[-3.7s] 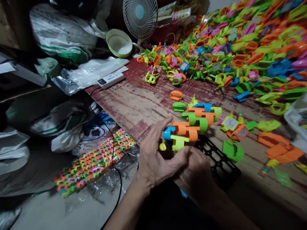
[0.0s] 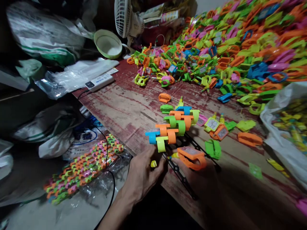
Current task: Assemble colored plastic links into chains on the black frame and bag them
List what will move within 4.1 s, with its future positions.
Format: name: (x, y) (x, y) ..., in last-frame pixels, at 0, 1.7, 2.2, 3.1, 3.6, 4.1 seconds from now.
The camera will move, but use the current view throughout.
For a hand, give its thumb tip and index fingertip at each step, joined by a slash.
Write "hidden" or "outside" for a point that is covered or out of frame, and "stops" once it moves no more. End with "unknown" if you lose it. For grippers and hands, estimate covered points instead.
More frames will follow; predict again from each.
black plastic grid frame: (188, 165) (186, 163) (188, 163) (192, 166) (184, 171) (181, 170)
orange plastic link: (192, 158) (159, 149) (159, 152) (165, 149) (170, 152) (172, 153)
yellow-green plastic link: (212, 125) (212, 125) (212, 125) (210, 126) (189, 141) (184, 145)
left hand: (161, 159)/(163, 158) (166, 151)/(162, 149) (167, 153)/(163, 148) (168, 154)/(168, 146) (170, 155)/(170, 149) (172, 155)/(170, 153)
right hand: (177, 156)/(174, 152) (227, 123)/(221, 129) (246, 112)/(234, 112) (196, 139)/(192, 142) (176, 150)/(174, 147) (173, 147)/(160, 138)

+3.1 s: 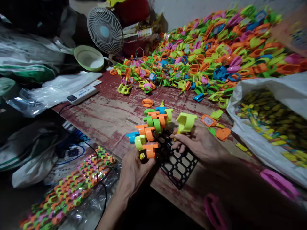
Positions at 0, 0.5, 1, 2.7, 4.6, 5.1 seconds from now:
black plastic grid frame: (175, 161) (166, 166) (161, 164) (176, 157) stops
orange plastic link: (150, 150) (154, 152) (155, 153) (145, 145) stops
yellow-green plastic link: (186, 123) (171, 140) (166, 143) (155, 137) stops
pink plastic link: (214, 211) (214, 211) (214, 211) (196, 136) (162, 135) (166, 130)
left hand: (152, 154)/(153, 147) (154, 154)/(154, 150) (155, 154)/(153, 153) (153, 134)/(143, 119) (154, 135)/(150, 119) unknown
right hand: (174, 136)/(172, 139) (160, 150)/(158, 147) (156, 147)/(144, 141) (180, 146)/(179, 157) (166, 128)/(157, 126) (182, 142)/(178, 135)

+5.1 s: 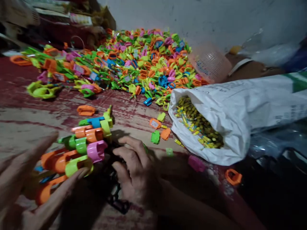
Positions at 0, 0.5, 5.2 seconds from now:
yellow-green plastic link: (161, 117) (161, 117) (133, 142)
right hand: (115, 164)/(111, 154) (180, 144)/(177, 145) (124, 157)/(126, 164)

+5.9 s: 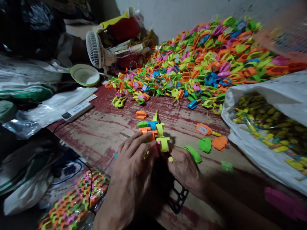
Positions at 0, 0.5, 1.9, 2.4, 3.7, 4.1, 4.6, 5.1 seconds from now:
orange plastic link: (204, 129) (204, 129) hidden (175, 136) (168, 133) (171, 137) (169, 137) (166, 135)
left hand: (151, 154)/(158, 146) (162, 137)/(156, 118) (162, 131)/(159, 115) (161, 136)/(163, 124) (167, 131)/(162, 116) (102, 153)/(109, 149) (165, 147)/(159, 120) (160, 145)/(163, 127)

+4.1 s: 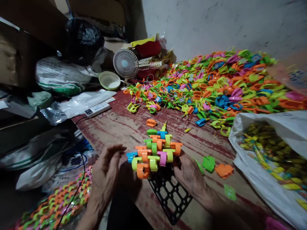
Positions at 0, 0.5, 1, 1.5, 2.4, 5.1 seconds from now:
left hand: (119, 149)/(123, 147) (171, 156)/(169, 131) (167, 153)/(171, 138) (169, 150)/(177, 141) (170, 150)/(177, 140) (142, 171)/(144, 166)
right hand: (175, 160)/(170, 157) (187, 154)/(182, 142) (177, 148)/(168, 141) (180, 150)/(178, 141) (173, 151)/(174, 151) unknown

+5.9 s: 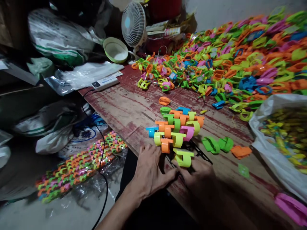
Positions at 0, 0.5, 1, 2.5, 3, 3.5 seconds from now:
black plastic grid frame: (189, 157) (192, 158) (190, 154) hidden hidden (179, 164)
yellow-green plastic link: (183, 157) (182, 157) hidden hidden hidden (166, 151)
yellow-green plastic link: hidden hidden hidden hidden (228, 88) (190, 146)
left hand: (171, 165)/(169, 153) (173, 160)/(170, 152) (168, 157)/(169, 151) unknown

